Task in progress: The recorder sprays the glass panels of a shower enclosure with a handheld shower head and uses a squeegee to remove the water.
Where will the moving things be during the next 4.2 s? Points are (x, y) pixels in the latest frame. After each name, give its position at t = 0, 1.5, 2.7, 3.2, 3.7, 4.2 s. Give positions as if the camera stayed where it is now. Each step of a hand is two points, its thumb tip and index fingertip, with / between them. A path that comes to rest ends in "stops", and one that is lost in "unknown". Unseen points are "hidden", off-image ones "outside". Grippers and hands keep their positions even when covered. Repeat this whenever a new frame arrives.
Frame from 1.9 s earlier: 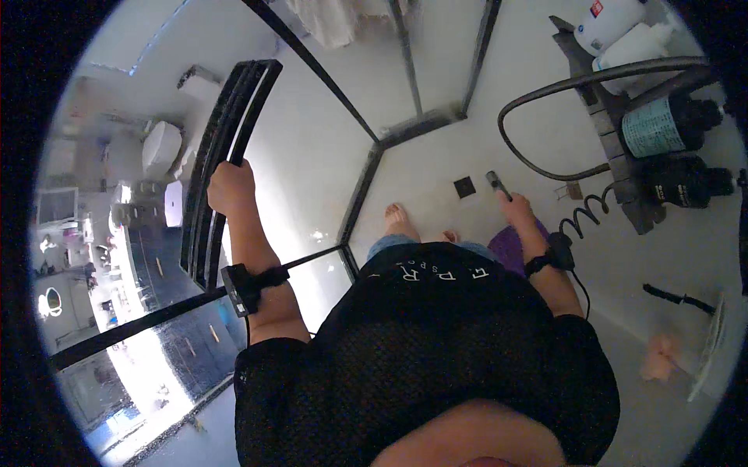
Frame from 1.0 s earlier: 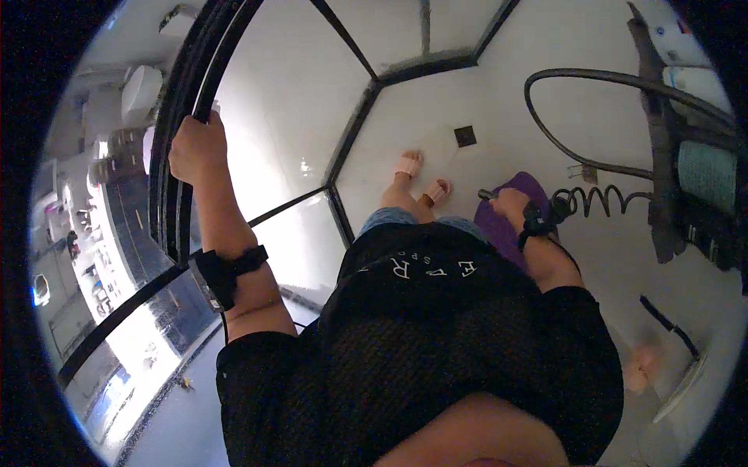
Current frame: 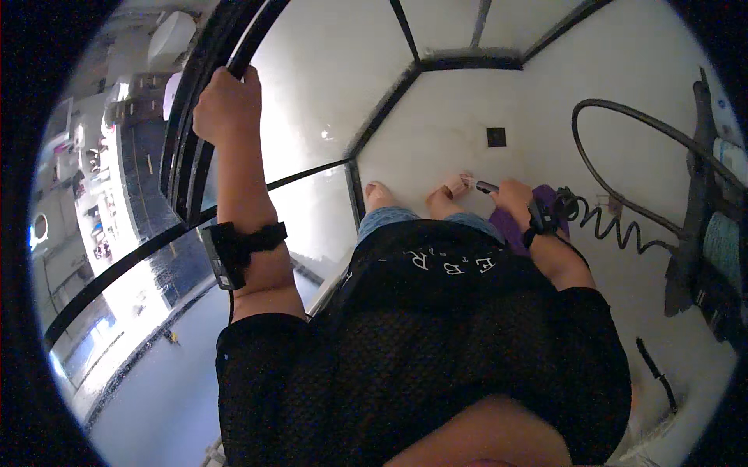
dark gray handheld shower sprayer: (492, 189) (472, 124) (381, 117) (311, 139) outside outside
left hand: (249, 68)/(228, 85) (250, 62)/(220, 68) (249, 114)/(236, 127) (239, 115)/(224, 126) unknown
right hand: (491, 193)/(504, 193) (469, 132)/(480, 140) (393, 138)/(427, 117) (322, 162)/(357, 128) outside/(543, 0) (436, 11)/(478, 6)

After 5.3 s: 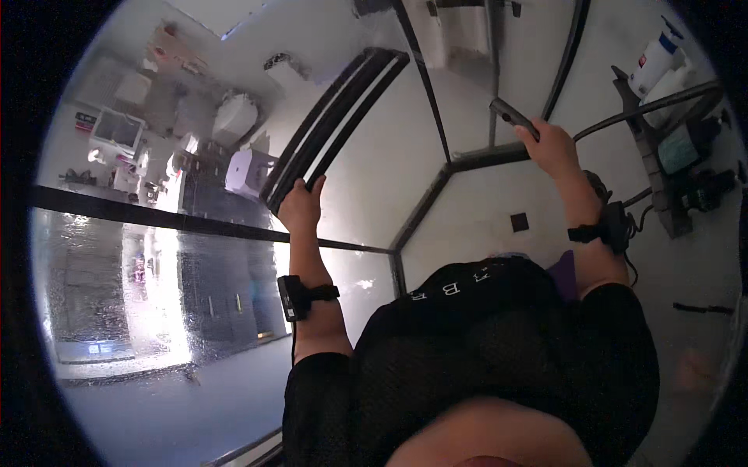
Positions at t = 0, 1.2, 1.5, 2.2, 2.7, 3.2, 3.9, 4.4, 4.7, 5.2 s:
dark gray handheld shower sprayer: (519, 121) (451, 203) (501, 180) (522, 197) (463, 236) (443, 242) (441, 249) (499, 193) (519, 173) (550, 174)
left hand: (324, 178)/(305, 190) (313, 182)/(301, 190) (312, 183)/(298, 192) (316, 182)/(301, 194) (318, 179)/(304, 194) (321, 195)/(301, 191) (402, 316)/(397, 320) (385, 316)/(382, 318) (396, 295)/(390, 295) (428, 246)/(423, 243)
right hand: (519, 131)/(533, 135) (451, 212)/(466, 207) (502, 187)/(514, 189) (524, 201)/(537, 203) (476, 245)/(489, 240) (460, 239)/(472, 231) (452, 254)/(460, 242) (502, 202)/(505, 216) (517, 187)/(520, 199) (545, 190)/(545, 203)

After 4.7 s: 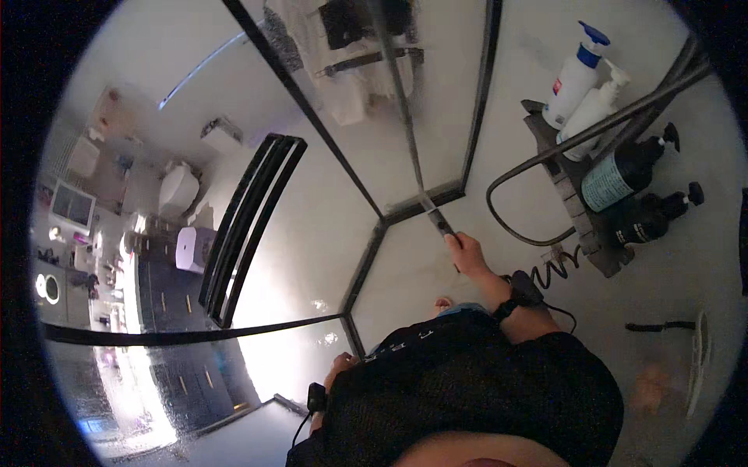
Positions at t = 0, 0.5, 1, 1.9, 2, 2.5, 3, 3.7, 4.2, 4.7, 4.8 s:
dark gray handheld shower sprayer: (444, 228) (478, 218) (445, 253) (561, 291) (614, 331) (669, 272) (662, 263) stops
left hand: (356, 357)/(350, 359) (376, 306)/(370, 304) (413, 219)/(415, 232) (450, 218)/(445, 226) (456, 218)/(451, 226) (462, 235)/(458, 241) (471, 236)/(466, 242) (561, 219)/(549, 233) (468, 234)/(460, 245) (534, 209)/(540, 221) (546, 204)/(554, 213)
right hand: (448, 237)/(453, 247) (478, 231)/(481, 243) (450, 266)/(457, 277) (537, 277)/(552, 279) (597, 309)/(590, 317) (639, 259)/(640, 274) (611, 277)/(614, 276) (565, 279)/(565, 258) (557, 213)/(551, 213) (523, 226)/(511, 245) (520, 244)/(507, 263)

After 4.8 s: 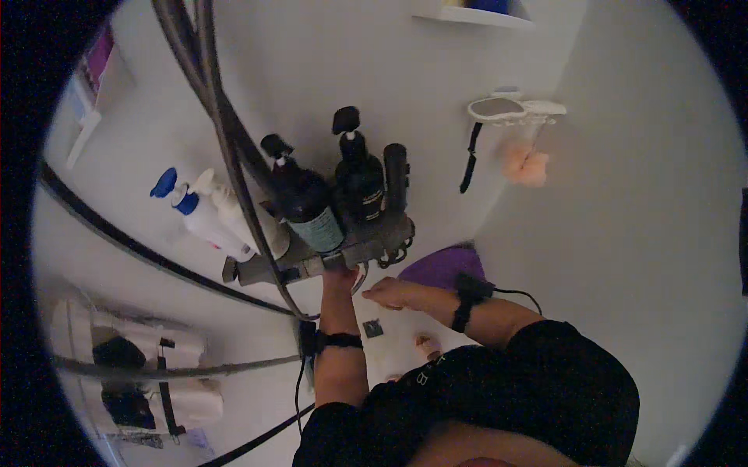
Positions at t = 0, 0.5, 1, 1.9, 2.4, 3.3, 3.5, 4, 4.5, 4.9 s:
left hand: (327, 253)/(336, 248) (349, 262)/(349, 263) (358, 348)/(360, 353) (332, 361)/(338, 364) (331, 359)/(337, 363) (340, 394)/(347, 397) (350, 399)/(359, 403) (362, 376)/(363, 382) (342, 385)/(347, 391) (311, 380)/(312, 388)
right hand: (359, 294)/(374, 307) (376, 297)/(371, 296) (356, 284)/(355, 284) (375, 229)/(370, 244) (379, 220)/(375, 239) (430, 282)/(432, 290) (456, 268)/(455, 277) (405, 265)/(396, 265) (365, 242)/(341, 237) (296, 338)/(304, 339)

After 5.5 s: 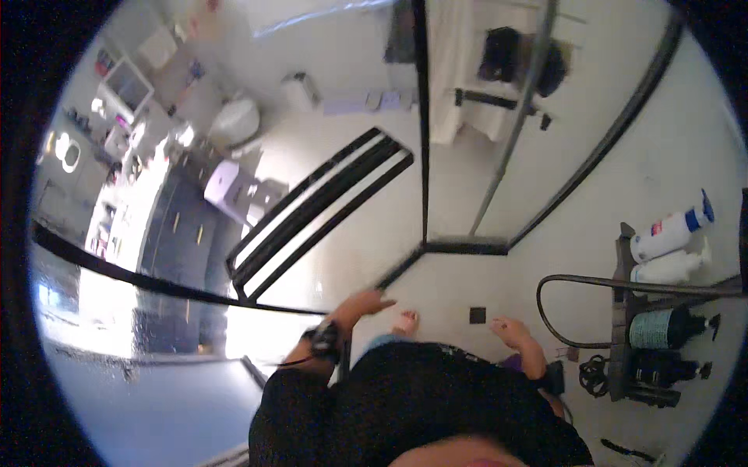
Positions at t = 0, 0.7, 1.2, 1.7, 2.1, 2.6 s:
glass shower door with black bar handle: (317, 214) (308, 217) (324, 204) (356, 174) (374, 164) (402, 143)
left hand: (391, 306)/(382, 300) (296, 259)/(283, 266) (302, 238)/(285, 238) (313, 196)/(297, 187) (336, 181)/(323, 171) (366, 149)/(358, 134)
right hand: (497, 327)/(499, 328) (465, 298)/(463, 299) (427, 235)/(429, 232) (377, 205)/(389, 199) (399, 208)/(403, 197) (409, 196)/(416, 175)

